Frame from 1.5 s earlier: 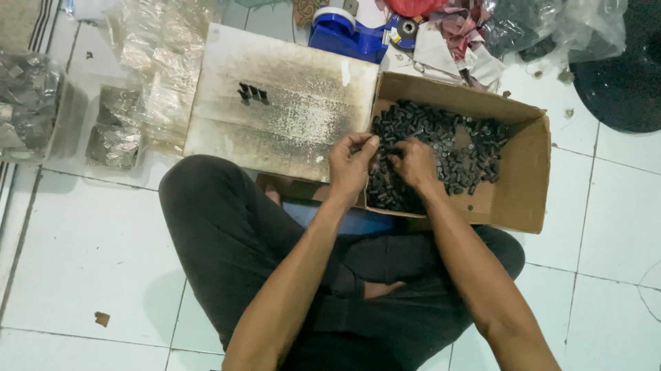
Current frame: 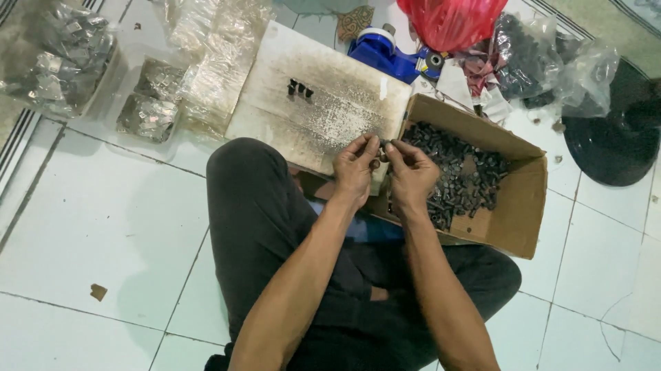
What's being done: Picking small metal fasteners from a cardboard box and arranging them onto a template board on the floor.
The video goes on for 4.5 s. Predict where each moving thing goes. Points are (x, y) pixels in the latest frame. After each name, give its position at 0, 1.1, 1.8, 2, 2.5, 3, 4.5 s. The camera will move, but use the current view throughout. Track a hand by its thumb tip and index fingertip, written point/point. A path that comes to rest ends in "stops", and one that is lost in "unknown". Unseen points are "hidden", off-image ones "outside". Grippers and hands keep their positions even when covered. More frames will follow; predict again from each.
small black metal fastener: (384, 144) (380, 151) (338, 128) (317, 119) (302, 108) (303, 105) (315, 102)
small black metal fastener: (375, 139) (372, 146) (324, 129) (307, 123) (295, 113) (295, 111) (312, 111)
left hand: (376, 139)/(375, 137) (372, 147)/(368, 144) (321, 129)/(310, 125) (303, 133)/(291, 118) (298, 132)/(277, 120) (297, 132)/(278, 119) (429, 188)/(430, 177)
right hand: (389, 148)/(397, 143) (377, 158)/(382, 152) (332, 135)/(335, 127) (312, 124)/(317, 115) (296, 112)/(293, 107) (299, 110)/(294, 103) (436, 185)/(440, 183)

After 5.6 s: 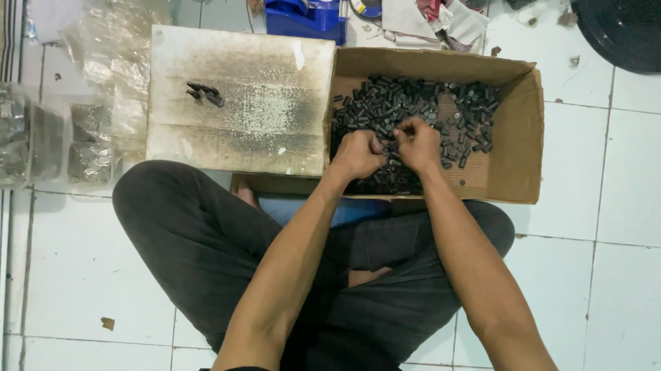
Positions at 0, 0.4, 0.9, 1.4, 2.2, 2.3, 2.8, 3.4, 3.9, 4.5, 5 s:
small black metal fastener: (399, 131) (396, 129) (387, 122) (325, 132) (295, 142) (292, 139) (264, 122) (227, 107) (225, 108) (227, 103) (227, 103)
small black metal fastener: hidden (391, 135) (370, 120) (318, 134) (285, 141) (283, 138) (248, 125) (222, 116) (222, 115) stops
left hand: (382, 160)/(376, 156) (393, 145)/(388, 135) (364, 126)/(365, 121) (306, 138)/(304, 132) (277, 147)/(272, 141) (272, 145)/(269, 140) (235, 132)/(234, 126) (228, 139)/(210, 120) (232, 139)/(210, 120) (309, 145)/(310, 132) (367, 166)/(364, 164)
right hand: (397, 133)/(400, 131) (398, 130)/(403, 126) (387, 126)/(390, 123) (322, 137)/(324, 131) (288, 150)/(284, 143) (287, 147)/(283, 139) (251, 131)/(255, 121) (218, 115)/(210, 99) (216, 118)/(209, 99) (372, 120)/(376, 113) (385, 161)/(383, 151)

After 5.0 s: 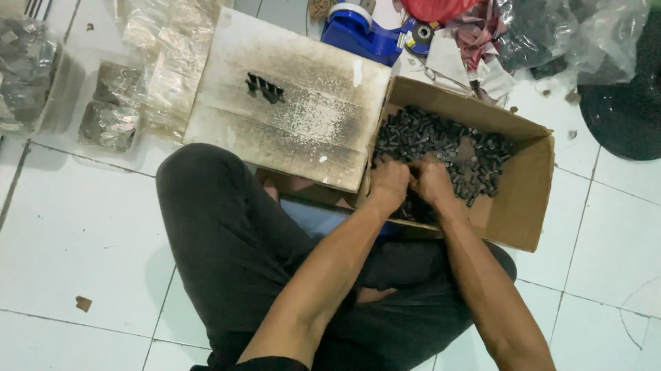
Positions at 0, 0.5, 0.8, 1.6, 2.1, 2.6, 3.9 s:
small black metal fastener: hidden (425, 161) (432, 155) (431, 146) (385, 147) (364, 147) (345, 136)
small black metal fastener: hidden hidden (427, 155) (415, 153) (376, 146) (358, 147) (337, 136)
left hand: (396, 180)/(392, 177) (404, 180)/(401, 170) (431, 157)/(428, 149) (410, 164)/(411, 150) (372, 152)/(368, 142) (354, 152)/(349, 142) (333, 142)/(326, 135)
right hand: (409, 179)/(409, 169) (423, 165)/(428, 161) (431, 159)/(432, 154) (432, 149)/(438, 144) (387, 153)/(394, 145) (369, 152)/(372, 146) (347, 142)/(350, 137)

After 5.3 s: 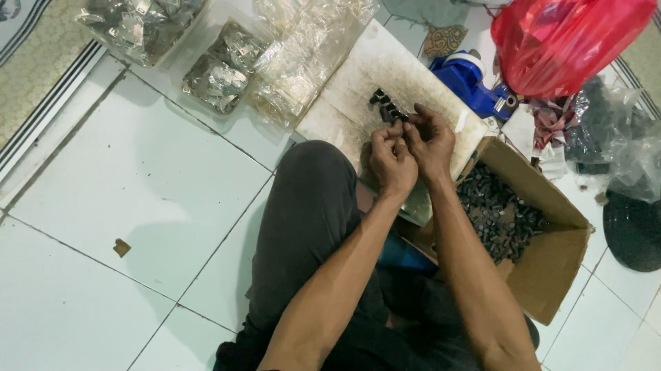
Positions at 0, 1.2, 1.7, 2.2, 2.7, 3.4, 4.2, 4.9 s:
small black metal fastener: hidden hidden hidden (480, 204) (486, 202) (491, 198) (484, 188) (455, 189)
small black metal fastener: hidden hidden hidden hidden (488, 208) (501, 203) (473, 183) (452, 185)
left hand: (399, 137)/(397, 131) (472, 209)/(469, 200) (454, 201)/(452, 197) (469, 211)/(473, 198) (493, 218)/(491, 207) (510, 214)/(510, 203) (482, 189)/(481, 185) (457, 187)/(456, 187)
right hand: (409, 126)/(419, 105) (463, 220)/(464, 218) (466, 219)/(463, 214) (487, 207)/(492, 205) (492, 208)/(493, 206) (502, 202)/(496, 206) (492, 197)/(498, 191) (462, 198)/(463, 190)

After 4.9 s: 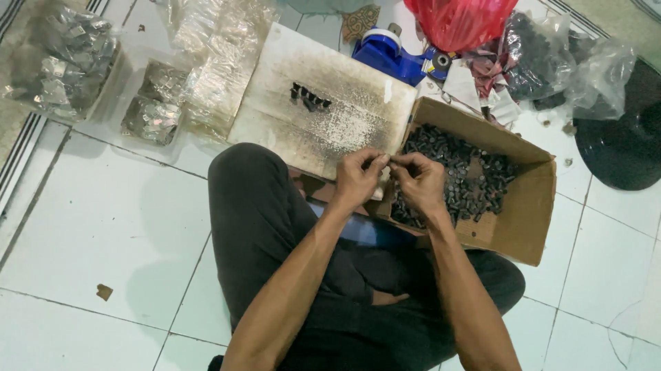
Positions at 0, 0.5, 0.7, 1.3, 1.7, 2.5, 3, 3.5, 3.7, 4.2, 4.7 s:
small black metal fastener: (393, 160) (388, 148) (382, 145) (348, 122) (339, 112) (335, 108) (342, 108) stops
small black metal fastener: (386, 157) (379, 145) (374, 143) (336, 124) (330, 118) (326, 115) (333, 113) stops
left hand: (383, 156)/(383, 157) (375, 148)/(376, 149) (368, 146)/(369, 147) (330, 136)/(318, 121) (329, 134)/(314, 116) (331, 131)/(315, 114) (332, 132)/(313, 115) (424, 170)/(427, 159) (440, 190)/(439, 186) (418, 187)/(413, 185) (434, 180)/(437, 162)
right hand: (395, 165)/(393, 158) (390, 159)/(391, 142) (382, 152)/(384, 143) (345, 127)/(349, 113) (336, 117)/(340, 95) (334, 113)/(338, 89) (337, 117)/(347, 85) (438, 175)/(443, 168) (431, 193)/(439, 189) (434, 188)/(433, 185) (444, 180)/(447, 175)

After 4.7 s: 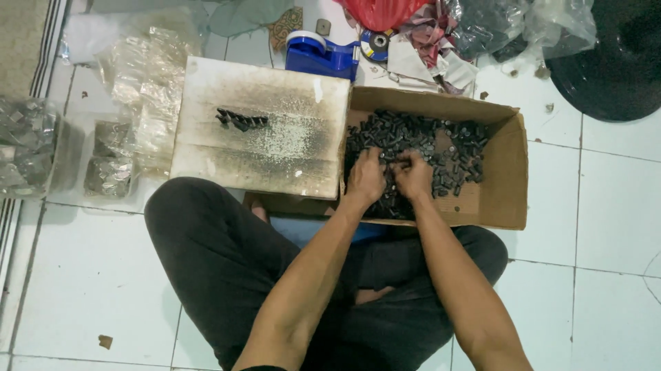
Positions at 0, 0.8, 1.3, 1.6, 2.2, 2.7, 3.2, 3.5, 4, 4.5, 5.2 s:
small black metal fastener: (397, 160) (357, 149) (323, 155) (319, 159) (315, 155) (286, 141) (284, 129) (281, 129) (277, 123) stops
small black metal fastener: hidden (333, 155) (319, 157) (316, 158) (314, 158) (281, 145) (277, 135) (274, 136) (271, 126) stops
left hand: (377, 172)/(378, 153) (323, 166)/(318, 157) (308, 165)/(301, 157) (307, 166)/(300, 159) (303, 166)/(298, 159) (272, 160)/(260, 145) (271, 158)/(258, 146) (272, 158)/(255, 144) (288, 165)/(284, 153) (364, 178)/(366, 166) (372, 191)/(369, 191)
right hand: (396, 168)/(399, 161) (351, 155)/(357, 149) (317, 163)/(321, 155) (314, 167)/(312, 162) (306, 170)/(307, 156) (279, 149)/(278, 137) (275, 138)/(273, 119) (275, 141)/(271, 118) (297, 138)/(300, 116) (404, 178)/(412, 171) (395, 191)/(393, 180)

